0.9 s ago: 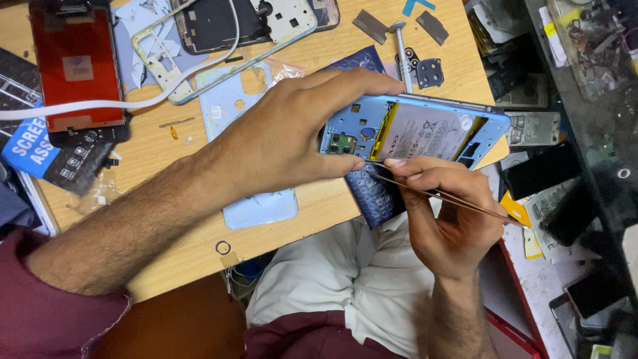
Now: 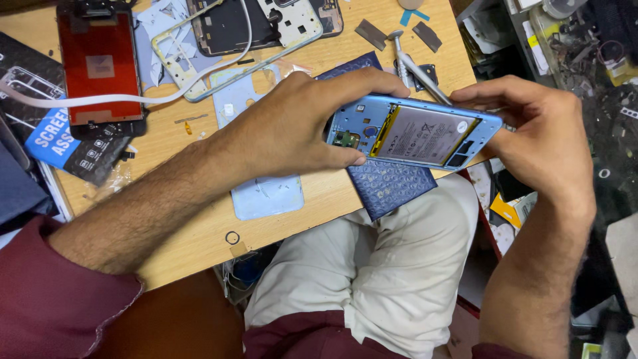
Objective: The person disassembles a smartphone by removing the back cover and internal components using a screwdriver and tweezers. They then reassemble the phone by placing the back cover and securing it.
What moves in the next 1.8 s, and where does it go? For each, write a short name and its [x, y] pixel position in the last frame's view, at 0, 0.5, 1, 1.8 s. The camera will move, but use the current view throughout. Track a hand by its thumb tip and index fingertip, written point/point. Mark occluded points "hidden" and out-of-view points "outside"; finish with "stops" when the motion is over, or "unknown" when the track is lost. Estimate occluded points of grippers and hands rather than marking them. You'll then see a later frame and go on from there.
blue smartphone with exposed battery: [413, 133] [426, 135] [427, 156] [446, 164]
left hand: [360, 162]/[403, 91] [366, 177]/[401, 95] [387, 175]/[397, 149] [415, 184]/[436, 142]
right hand: [471, 116]/[471, 87] [402, 188]/[405, 178] [444, 171]/[441, 177] [490, 171]/[524, 159]

